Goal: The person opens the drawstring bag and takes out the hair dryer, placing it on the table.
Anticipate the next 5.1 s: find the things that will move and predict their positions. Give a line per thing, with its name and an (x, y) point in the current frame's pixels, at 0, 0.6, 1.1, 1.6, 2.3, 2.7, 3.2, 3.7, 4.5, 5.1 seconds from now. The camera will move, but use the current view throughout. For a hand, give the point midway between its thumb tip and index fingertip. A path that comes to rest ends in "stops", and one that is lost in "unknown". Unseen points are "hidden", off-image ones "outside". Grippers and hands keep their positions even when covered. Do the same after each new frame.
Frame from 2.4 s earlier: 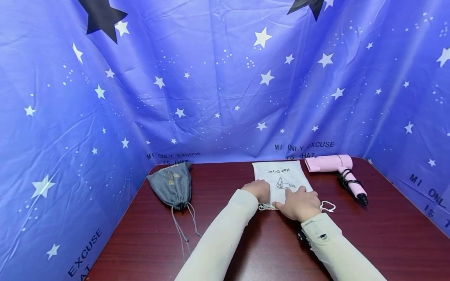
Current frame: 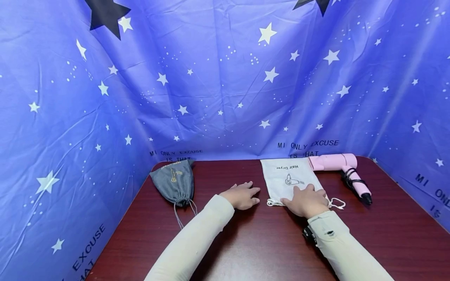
left hand: (266, 195) (249, 201) (227, 191) (209, 185) (195, 176) (191, 175) (187, 172) (183, 167) stops
right hand: (295, 194) (296, 196) (286, 193) (271, 191) (244, 196) (232, 197) (214, 199) (197, 198) (188, 202) (191, 206)

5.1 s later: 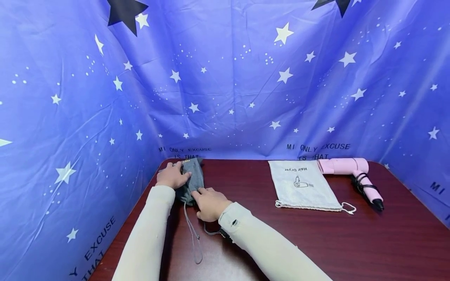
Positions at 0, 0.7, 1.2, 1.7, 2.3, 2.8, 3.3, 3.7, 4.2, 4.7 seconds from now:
gray drawstring bag: (187, 180) (190, 182) (192, 182) (194, 183) (196, 186) (198, 187) (201, 189) (202, 190) (204, 191) (206, 194)
left hand: (191, 167) (195, 170) (196, 171) (197, 172) (200, 174) (201, 174) (204, 176) (206, 177) (208, 179) (211, 180)
right hand: (200, 204) (204, 208) (206, 209) (207, 211) (209, 213) (211, 214) (215, 217) (216, 218) (219, 221) (221, 221)

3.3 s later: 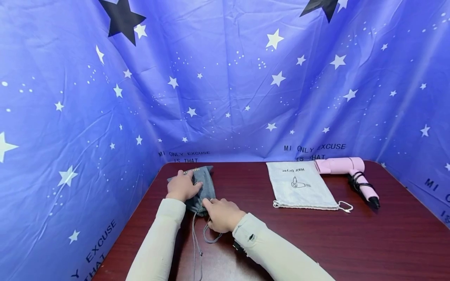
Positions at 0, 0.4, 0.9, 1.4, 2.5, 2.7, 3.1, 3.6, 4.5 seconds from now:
gray drawstring bag: (198, 189) (199, 190) (201, 191) (203, 194) (209, 198) (210, 199) (210, 200) (212, 201) (220, 204)
left hand: (202, 178) (204, 179) (206, 181) (209, 182) (216, 185) (217, 186) (217, 186) (219, 187) (229, 190)
right hand: (213, 218) (214, 219) (216, 221) (219, 221) (221, 226) (222, 227) (222, 227) (226, 229) (233, 232)

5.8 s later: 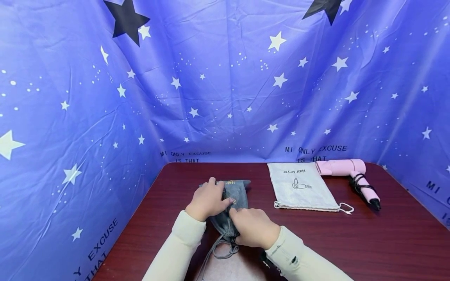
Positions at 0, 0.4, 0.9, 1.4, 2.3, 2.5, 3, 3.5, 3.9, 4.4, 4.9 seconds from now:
gray drawstring bag: (226, 205) (227, 203) (226, 203) (226, 203) (229, 192) stops
left hand: (233, 195) (228, 224) (230, 235) (229, 234) (231, 209) (230, 207) (230, 206) (229, 205) (229, 205) (232, 203) (235, 204)
right hand: (242, 231) (245, 235) (247, 236) (246, 235) (244, 209) (245, 207) (246, 206) stops

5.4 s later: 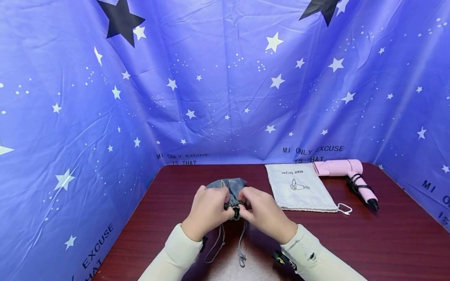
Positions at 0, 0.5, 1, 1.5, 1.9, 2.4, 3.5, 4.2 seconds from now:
left hand: (230, 208) (230, 208) (228, 207) (227, 205) (226, 205) (225, 204) (224, 204) (221, 204)
right hand: (247, 204) (249, 204) (250, 203) (251, 202) (252, 201) (253, 200) (256, 199) (258, 198)

